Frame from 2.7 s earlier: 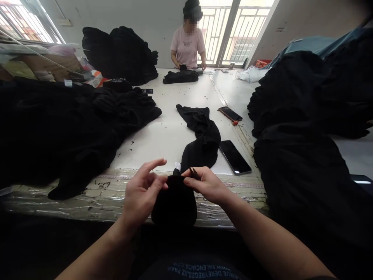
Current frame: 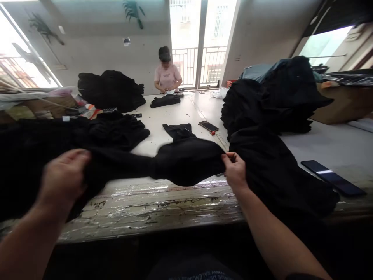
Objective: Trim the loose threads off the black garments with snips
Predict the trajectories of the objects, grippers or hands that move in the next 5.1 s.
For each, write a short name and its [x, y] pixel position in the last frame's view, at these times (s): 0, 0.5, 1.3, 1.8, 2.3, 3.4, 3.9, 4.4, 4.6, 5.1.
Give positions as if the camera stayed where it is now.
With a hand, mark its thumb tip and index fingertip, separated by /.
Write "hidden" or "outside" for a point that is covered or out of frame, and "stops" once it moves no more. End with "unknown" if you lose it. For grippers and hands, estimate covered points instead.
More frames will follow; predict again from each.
black garment: [169, 163] [175, 206] [176, 206] [175, 208] [175, 215] [170, 209] [165, 199] [236, 183] [281, 169] [262, 186]
thread snips: [231, 158] [212, 177] [196, 187] [187, 178] [167, 201] [206, 161] [263, 162] [361, 163] outside hidden
left hand: [98, 153]/[97, 151] [124, 189]/[127, 186] [154, 202]/[153, 210] [154, 200]/[153, 210] [155, 201]/[153, 209] [150, 197]/[147, 196] unknown
right hand: [219, 157]/[221, 161] [205, 178]/[209, 181] [190, 186]/[188, 187] [173, 181]/[174, 186] [166, 205]/[160, 202] [207, 168]/[202, 164] [219, 182]/[216, 181] [342, 178]/[342, 180] outside [273, 144]/[265, 137]

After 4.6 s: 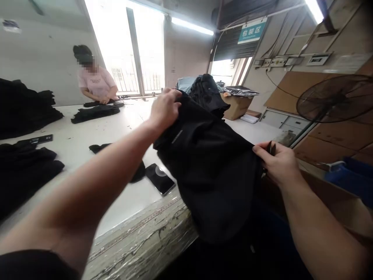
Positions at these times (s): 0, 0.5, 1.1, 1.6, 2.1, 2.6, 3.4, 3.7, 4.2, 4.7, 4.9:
black garment: [213, 167] [205, 186] [204, 182] [208, 170] stops
black garment: [117, 156] [117, 156] [117, 156] [87, 147] [40, 272] [90, 263] [99, 268] [101, 271] [103, 273] stops
thread snips: [269, 152] hidden hidden hidden [141, 194] [122, 215] [95, 248] [101, 255] [99, 261] [102, 254] [101, 255]
left hand: [179, 104]/[181, 95] [216, 227]/[219, 202] [193, 220]/[201, 206] [74, 147]/[74, 140] [33, 174]/[52, 163] [79, 266]/[83, 259] [93, 260]/[91, 263] [85, 257]/[87, 269] [79, 263]/[85, 269] [90, 266]/[92, 269] [83, 263]/[87, 270]
right hand: [252, 147]/[254, 151] [199, 151]/[194, 145] [192, 154]/[186, 148] [181, 205]/[168, 203] [126, 198]/[121, 199] [121, 235]/[118, 235] [97, 255]/[93, 247] [107, 258]/[101, 254] stops

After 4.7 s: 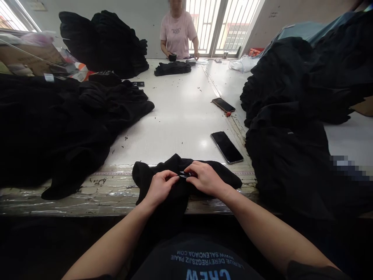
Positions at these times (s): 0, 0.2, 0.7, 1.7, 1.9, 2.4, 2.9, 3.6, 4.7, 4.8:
black garment: [175, 185] [175, 185] [176, 185] [167, 157] [169, 159] [179, 167] [178, 168] [174, 159] [190, 154] [189, 154]
thread snips: [185, 175] [185, 175] [182, 177] hidden hidden [193, 160] hidden hidden [183, 180] [183, 178]
left hand: [179, 177]/[178, 179] [175, 173]/[175, 178] [177, 173]/[175, 180] [155, 178]/[155, 175] [173, 159]/[173, 154] [184, 152]/[182, 157] [186, 157]/[184, 160] [150, 131]/[147, 136] [178, 177]/[174, 182] [176, 177]/[175, 181]
right hand: [188, 178]/[184, 174] [187, 178]/[183, 175] [186, 177]/[183, 176] [214, 147]/[215, 149] [200, 150]/[199, 152] [195, 163]/[193, 157] [193, 160]/[190, 157] [213, 132]/[206, 129] [180, 181]/[182, 176] [180, 177]/[183, 178]

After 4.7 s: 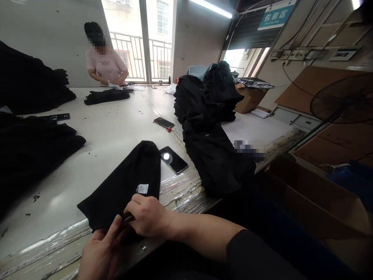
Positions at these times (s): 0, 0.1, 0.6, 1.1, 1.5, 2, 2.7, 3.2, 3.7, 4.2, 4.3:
black garment: [128, 185] [127, 185] [122, 190] [117, 191] [115, 192] [116, 191] [123, 199] [138, 198] stops
thread snips: [128, 219] [127, 216] [128, 214] [129, 212] [133, 203] [127, 213] [166, 163] [160, 154] [148, 156] stops
left hand: [122, 217]/[116, 228] [121, 218]/[118, 225] [118, 207]/[118, 208] [115, 210]/[117, 213] [114, 211]/[117, 214] [117, 212]/[121, 216] [99, 229]/[96, 252] [153, 157]/[152, 158] [147, 151]/[145, 156] [144, 149]/[144, 154] [136, 145]/[138, 153]
right hand: [124, 222]/[126, 214] [122, 217]/[128, 215] [139, 189]/[142, 194] [134, 212]/[128, 213] [135, 204]/[130, 204] [131, 213]/[126, 215] [159, 155]/[160, 154] [158, 155]/[159, 154] [149, 158]/[150, 157] [148, 156]/[148, 156] [150, 155]/[150, 154]

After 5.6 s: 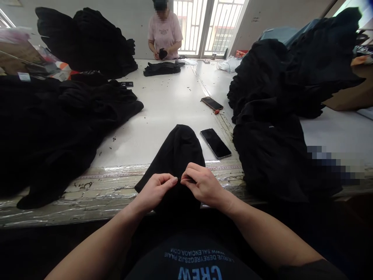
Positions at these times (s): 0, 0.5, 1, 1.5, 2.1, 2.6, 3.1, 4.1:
black garment: [175, 167] [174, 166] [172, 167] [171, 168] [170, 166] [174, 166] [150, 110] [167, 147]
thread snips: [188, 180] [182, 186] [186, 176] [182, 179] hidden hidden [227, 93] [161, 188]
left hand: [179, 179]/[175, 190] [178, 174]/[176, 186] [174, 169]/[171, 181] [176, 172]/[176, 183] [172, 171]/[173, 182] [172, 189]/[170, 195] [63, 113]/[67, 113] [141, 162]/[142, 167]
right hand: [184, 178]/[185, 185] [184, 182]/[183, 184] [188, 179]/[184, 174] [185, 180]/[181, 179] [180, 165]/[182, 172] [184, 126]/[184, 119] [208, 97]/[212, 99] [159, 197]/[160, 186]

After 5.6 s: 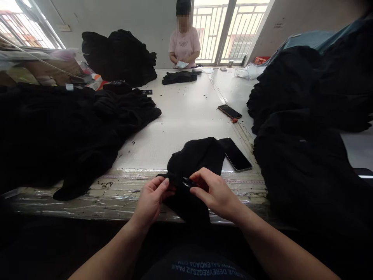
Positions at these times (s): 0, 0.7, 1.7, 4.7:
black garment: [194, 170] [190, 172] [184, 166] [180, 159]
thread snips: [190, 183] [208, 168] [177, 188] [277, 150]
left hand: [171, 180]/[172, 181] [181, 190]/[182, 187] [166, 192]/[172, 192] [87, 137]/[98, 147]
right hand: [193, 188]/[191, 183] [214, 162]/[209, 162] [180, 191]/[175, 186] [258, 145]/[254, 146]

